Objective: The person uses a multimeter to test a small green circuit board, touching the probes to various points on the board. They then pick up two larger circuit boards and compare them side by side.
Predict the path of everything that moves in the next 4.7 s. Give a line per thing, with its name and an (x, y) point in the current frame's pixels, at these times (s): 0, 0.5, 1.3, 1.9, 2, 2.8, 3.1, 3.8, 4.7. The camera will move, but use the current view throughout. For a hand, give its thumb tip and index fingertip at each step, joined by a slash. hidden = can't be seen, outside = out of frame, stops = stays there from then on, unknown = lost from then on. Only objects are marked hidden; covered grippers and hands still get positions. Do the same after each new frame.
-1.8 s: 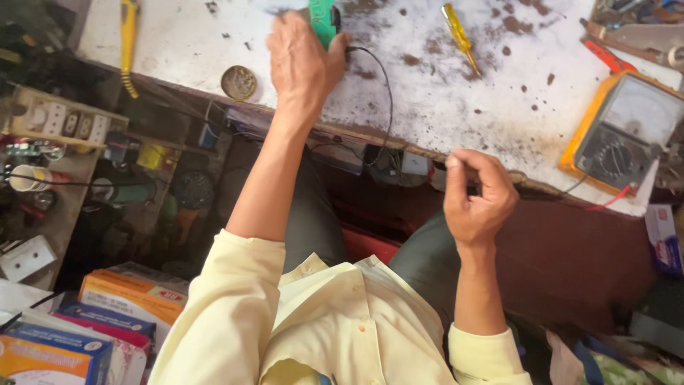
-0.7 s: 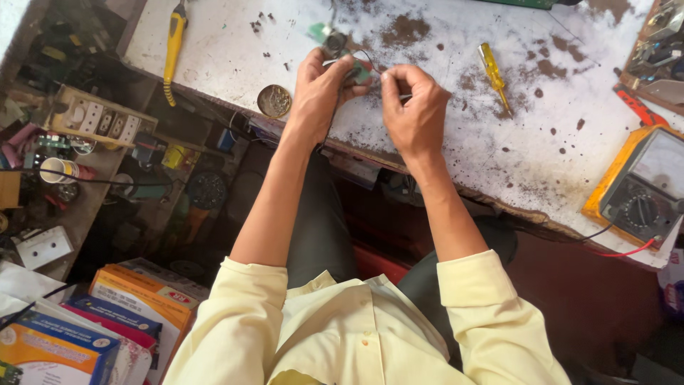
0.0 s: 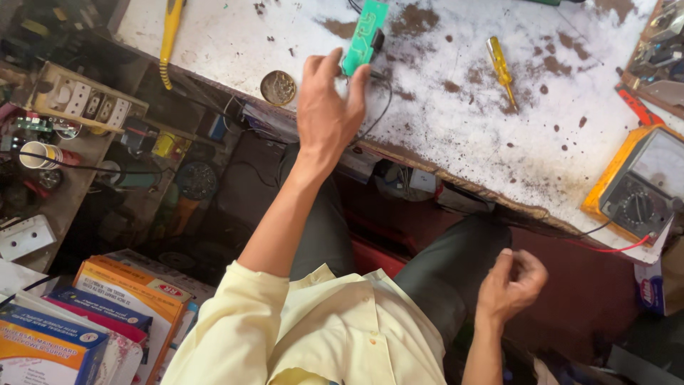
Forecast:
small green circuit board: (364, 37) (367, 65) (367, 65) (351, 60) (356, 57) (361, 43) stops
black multimeter probe: hidden (436, 227) (270, 183) (294, 117) (296, 101) (331, 96) (337, 109) (351, 115) (347, 106)
left hand: (367, 64)/(339, 46) (415, 258)/(426, 208) (278, 195)/(293, 169) (297, 123)/(295, 97) (303, 107)/(299, 83) (340, 92)/(334, 77) (345, 105)/(338, 91) (355, 108)/(352, 86) (353, 102)/(348, 83)
right hand: (508, 250)/(520, 253) (448, 226)/(436, 222) (458, 288)/(449, 276) (354, 64)/(360, 37) (364, 61)/(365, 36) (544, 249)/(584, 245) (505, 238)/(508, 241) (533, 271)/(525, 276) (374, 71)/(375, 46)

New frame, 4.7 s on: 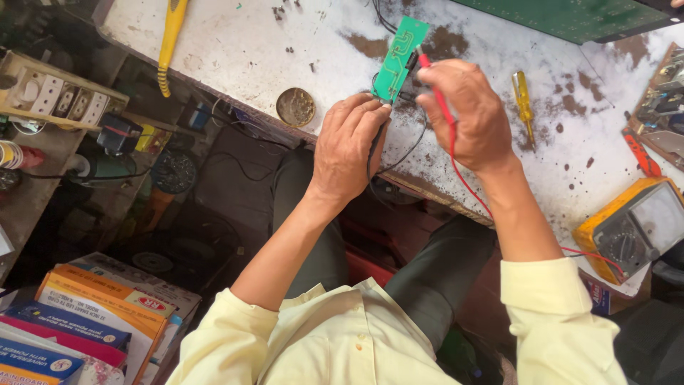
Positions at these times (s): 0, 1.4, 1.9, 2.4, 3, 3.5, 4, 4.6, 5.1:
small green circuit board: (400, 59) (400, 59) (400, 59) (403, 74) (406, 78) (410, 75) (409, 74) (399, 62) (400, 66)
yellow analog multimeter: (633, 230) (586, 191) (583, 167) stops
red multimeter probe: (436, 90) (605, 209) (455, 76) (426, 73) (494, 78) (452, 114) (445, 113) (432, 104) (431, 107)
black multimeter probe: (381, 128) (380, 135) (380, 144) (383, 145) (385, 147) (387, 139) hidden hidden hidden
left hand: (386, 124)/(387, 106) (385, 133)/(389, 117) (387, 139)/(392, 124) (390, 142)/(396, 123) (392, 143)/(396, 123) (390, 144)/(398, 125) (392, 145)/(398, 126) (382, 131)/(391, 116) (383, 132)/(390, 119)
right hand: (414, 97)/(422, 72) (541, 199)/(604, 186) (450, 92)/(445, 58) (403, 91)/(405, 85) (493, 92)/(502, 65) (437, 115)/(441, 106) (431, 110)/(433, 104) (416, 104)/(420, 99) (415, 105)/(419, 101)

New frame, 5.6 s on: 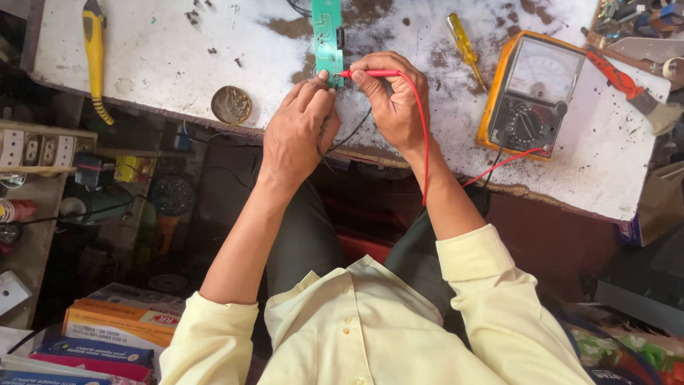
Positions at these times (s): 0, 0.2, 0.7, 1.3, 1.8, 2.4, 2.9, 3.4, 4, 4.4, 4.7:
small green circuit board: (328, 41) (328, 40) (329, 41) (329, 41) (330, 39) (329, 37) (330, 38) (329, 37) (303, 44) (303, 44) (309, 40)
red multimeter probe: (372, 74) (372, 72) (375, 70) (377, 70) (375, 70) (375, 67) (376, 68) (403, 55) (385, 149) (402, 92) (351, 57)
black multimeter probe: (324, 118) (324, 119) (324, 118) (326, 109) (327, 111) (327, 109) (325, 110) (325, 111) (363, 163) (388, 100) (348, 81)
thin black cable with jack plug: (361, 122) (361, 122) (361, 122) (361, 122) (361, 122) (361, 122) (361, 122) (361, 122) (361, 122) (361, 122) (333, 124)
left hand: (333, 112)/(330, 97) (334, 114)/(331, 97) (335, 110)/(330, 96) (333, 108)/(326, 88) (336, 108)/(330, 92) (334, 104)/(328, 90) (333, 104)/(329, 87) (332, 104)/(327, 87) (357, 168)/(360, 150) (319, 116)/(297, 86) (317, 86)/(292, 42)
right hand: (355, 72)/(356, 71) (357, 72)/(357, 69) (359, 69)/(359, 67) (360, 68)/(360, 67) (358, 70)/(358, 68) (358, 65)/(359, 66) (357, 67)/(357, 66) (387, 54)/(380, 42) (374, 176)/(367, 150) (379, 99)/(386, 92) (329, 82)/(328, 59)

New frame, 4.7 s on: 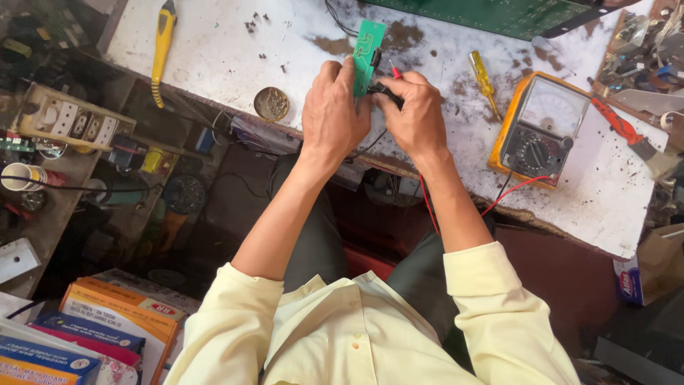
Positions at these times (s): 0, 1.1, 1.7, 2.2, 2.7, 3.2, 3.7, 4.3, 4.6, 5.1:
red multimeter probe: (399, 76) (433, 131) (442, 146) (401, 150) (402, 136) (424, 124) (413, 144) (417, 142) (414, 102) (412, 95)
black multimeter probe: (392, 97) (402, 136) (398, 159) (382, 147) (376, 139) (388, 139) (402, 138) (407, 134) (414, 111) (412, 104)
thin black cable with jack plug: (379, 135) (385, 117) (373, 138) (368, 130) (363, 123) (358, 115) (377, 136) (383, 131) (399, 147) (402, 142)
left hand: (363, 98)/(348, 55) (380, 127)/(391, 112) (383, 140)/(391, 138) (377, 144)/(385, 139) (368, 131)/(373, 128) (358, 117)/(364, 114) (373, 138)/(374, 124) (377, 131)/(376, 120) (369, 110)/(336, 70) (366, 96)/(351, 72)
right hand: (375, 96)/(377, 75) (407, 146)/(404, 131) (437, 147)/(459, 115) (400, 158)/(399, 140) (396, 147)/(399, 129) (403, 122)/(409, 115) (377, 142)/(390, 137) (387, 135)/(393, 137) (397, 102)/(406, 95) (394, 96)/(399, 88)

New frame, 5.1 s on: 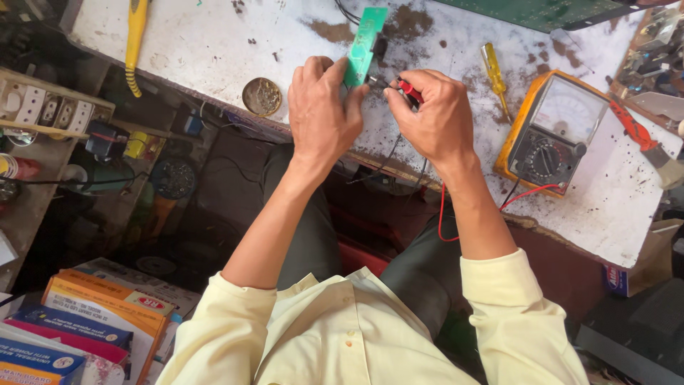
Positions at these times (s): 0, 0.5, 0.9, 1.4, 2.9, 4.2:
small green circuit board: (366, 46) (350, 30) (348, 30) (348, 21) (375, 39) (364, 55)
red multimeter probe: (409, 90) (427, 88) (428, 86) (420, 91) (408, 85) (410, 48)
black multimeter probe: (409, 99) (432, 71) (433, 70) (422, 75) (405, 68) (309, 75)
thin black cable with jack plug: (398, 139) (400, 136) (403, 136) (399, 143) (388, 136) (399, 120)
left hand: (361, 88)/(345, 62) (333, 66)/(347, 77) (334, 68)/(347, 77) (345, 65)/(363, 70) (355, 75)/(354, 57) (333, 70)/(332, 60)
right hand: (390, 90)/(396, 82) (406, 78)/(409, 75) (402, 77)/(402, 71) (394, 79)/(395, 72) (388, 78)/(389, 82) (374, 49)/(386, 52)

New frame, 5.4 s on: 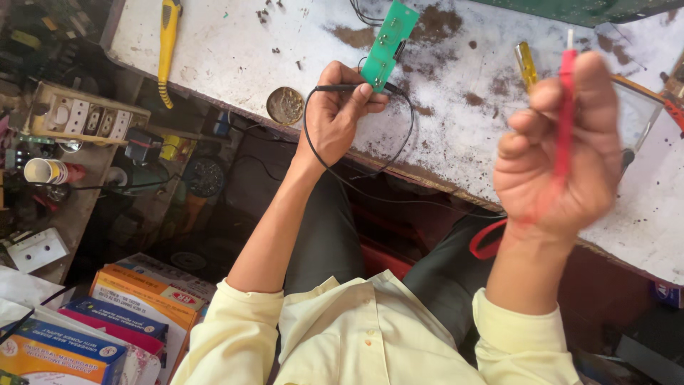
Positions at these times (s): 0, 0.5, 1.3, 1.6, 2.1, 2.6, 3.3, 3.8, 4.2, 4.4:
small green circuit board: (389, 45) (396, 46) (389, 35) (388, 35) (398, 41) (399, 43) (402, 25) (399, 32) stops
red multimeter probe: (565, 107) (449, 97) (409, 87) (409, 88) (419, 93) (430, 85) (446, 49) (440, 47) (438, 52) (434, 54)
black multimeter probe: (340, 88) (341, 86) (326, 78) (325, 77) (346, 82) (340, 80) (344, 68) stops
thin black cable with jack plug: (411, 118) (416, 131) (400, 141) (395, 144) (412, 137) (418, 125) (434, 103) stops
left hand: (366, 85)/(364, 86) (367, 83)/(365, 87) (361, 75)/(357, 74) (361, 74)/(354, 74) (374, 80)/(368, 83) (371, 77)/(367, 81) (369, 61)/(371, 68) (372, 66)/(371, 73) (372, 66)/(372, 73) (369, 62)/(372, 69)
right hand: (565, 132)/(589, 71) (443, 86)/(444, 78) (394, 81)/(396, 84) (393, 83)/(395, 85) (407, 86)/(408, 88) (424, 72)/(424, 71) (414, 47)/(421, 26) (413, 54)/(412, 28) stops

